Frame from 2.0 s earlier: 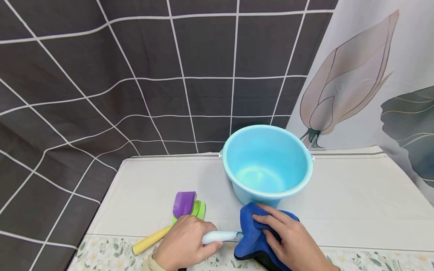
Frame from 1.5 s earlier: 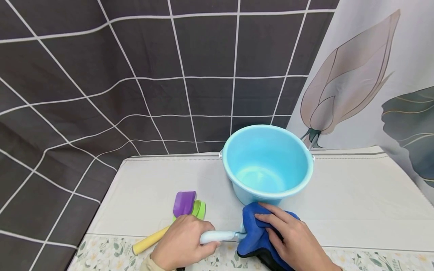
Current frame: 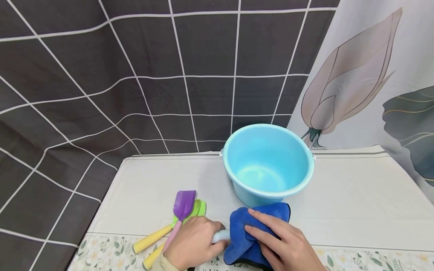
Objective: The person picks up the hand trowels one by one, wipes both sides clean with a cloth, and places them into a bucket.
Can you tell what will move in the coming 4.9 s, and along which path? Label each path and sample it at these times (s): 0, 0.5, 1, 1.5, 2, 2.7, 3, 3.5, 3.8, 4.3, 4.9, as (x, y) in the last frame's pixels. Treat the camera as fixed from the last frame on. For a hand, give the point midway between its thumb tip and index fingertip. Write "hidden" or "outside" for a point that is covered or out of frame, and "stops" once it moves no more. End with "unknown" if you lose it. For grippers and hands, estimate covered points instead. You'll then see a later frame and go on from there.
left hand: (228, 242) (228, 244) (226, 246) (226, 246) (227, 246) (226, 246) (224, 245) (223, 245) (222, 246) (219, 246) (212, 246)
right hand: (254, 238) (249, 239) (247, 240) (248, 239) (250, 237) (253, 234) (255, 231) (260, 229) stops

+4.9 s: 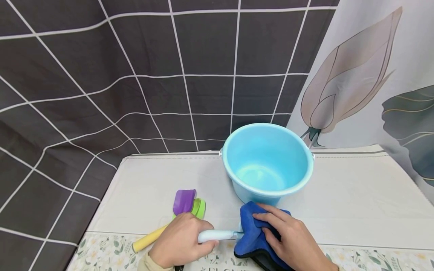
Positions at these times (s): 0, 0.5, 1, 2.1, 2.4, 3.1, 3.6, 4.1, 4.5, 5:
light blue hand trowel: (231, 235) (229, 234) (226, 235) (190, 223) (176, 210) (173, 172) (198, 167) (228, 160) (240, 160) (250, 163)
blue cloth with black backing: (264, 236) (264, 236) (265, 236) (278, 240) (289, 241) (317, 233) (333, 229) (338, 229) (341, 229) (343, 226)
left hand: (212, 245) (212, 245) (209, 245) (178, 237) (160, 223) (161, 181) (188, 172) (218, 163) (230, 161) (236, 166)
right hand: (261, 225) (262, 224) (262, 223) (274, 229) (291, 232) (321, 222) (337, 218) (344, 215) (349, 213) (348, 208)

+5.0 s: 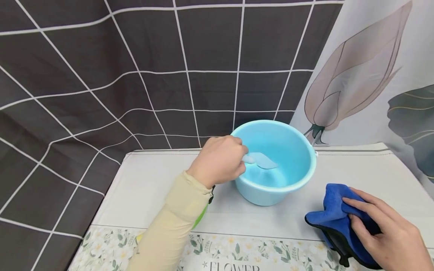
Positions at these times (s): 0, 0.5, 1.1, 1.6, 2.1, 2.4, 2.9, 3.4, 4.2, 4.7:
light blue hand trowel: (252, 160) (256, 161) (253, 178) (252, 175) (252, 173) (252, 172) (246, 170) stops
left hand: (239, 162) (244, 162) (244, 167) (245, 168) (245, 166) (244, 166) (238, 153) (189, 168) (171, 213) (180, 225)
right hand: (350, 205) (351, 207) (348, 211) (349, 210) (346, 213) (347, 213) (347, 212) (347, 211) (346, 211) (341, 209)

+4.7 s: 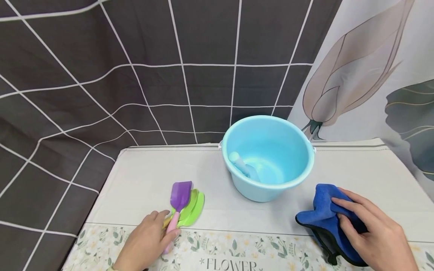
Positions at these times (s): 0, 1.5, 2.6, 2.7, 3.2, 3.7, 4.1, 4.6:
purple trowel with pink handle: (176, 213) (177, 208) (210, 213) (212, 214) (225, 223) (223, 227) (257, 204) (255, 204)
blue cloth with black backing: (334, 223) (328, 225) (299, 226) (295, 227) (276, 229) (252, 233) (248, 234) (243, 235)
left hand: (176, 222) (173, 223) (202, 222) (203, 224) (214, 231) (223, 232) (220, 235) (218, 232)
right hand: (339, 206) (335, 213) (303, 215) (299, 216) (279, 221) (250, 221) (239, 229) (232, 236)

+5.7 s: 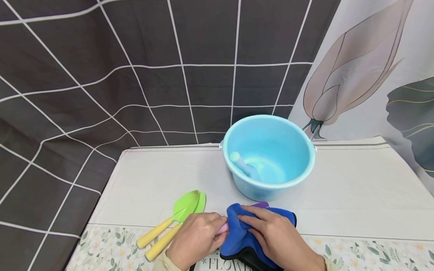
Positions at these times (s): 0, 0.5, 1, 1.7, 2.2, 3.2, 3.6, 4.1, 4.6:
purple trowel with pink handle: (224, 227) (230, 226) (233, 225) (234, 222) (233, 224) (228, 222) (227, 222) (228, 221) (231, 221)
blue cloth with black backing: (254, 235) (260, 233) (262, 232) (267, 230) (270, 230) (279, 230) (281, 230) (278, 229) (264, 227)
left hand: (230, 229) (231, 231) (230, 231) (226, 229) (224, 230) (218, 228) (216, 228) (218, 227) (222, 228)
right hand: (247, 227) (252, 223) (255, 219) (261, 216) (263, 215) (272, 213) (276, 213) (273, 212) (265, 218)

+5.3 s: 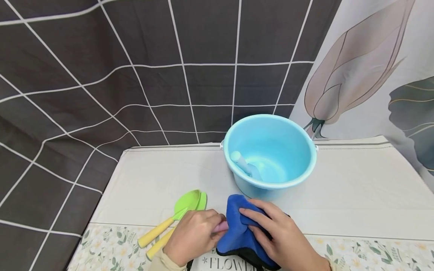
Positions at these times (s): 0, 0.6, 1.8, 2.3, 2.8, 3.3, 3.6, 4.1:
blue cloth with black backing: (250, 230) (248, 233) (252, 234) (254, 231) (254, 230) (255, 230) (256, 228) (259, 229)
right hand: (248, 222) (235, 235) (242, 227) (247, 222) (248, 221) (247, 223) (250, 217) (253, 216)

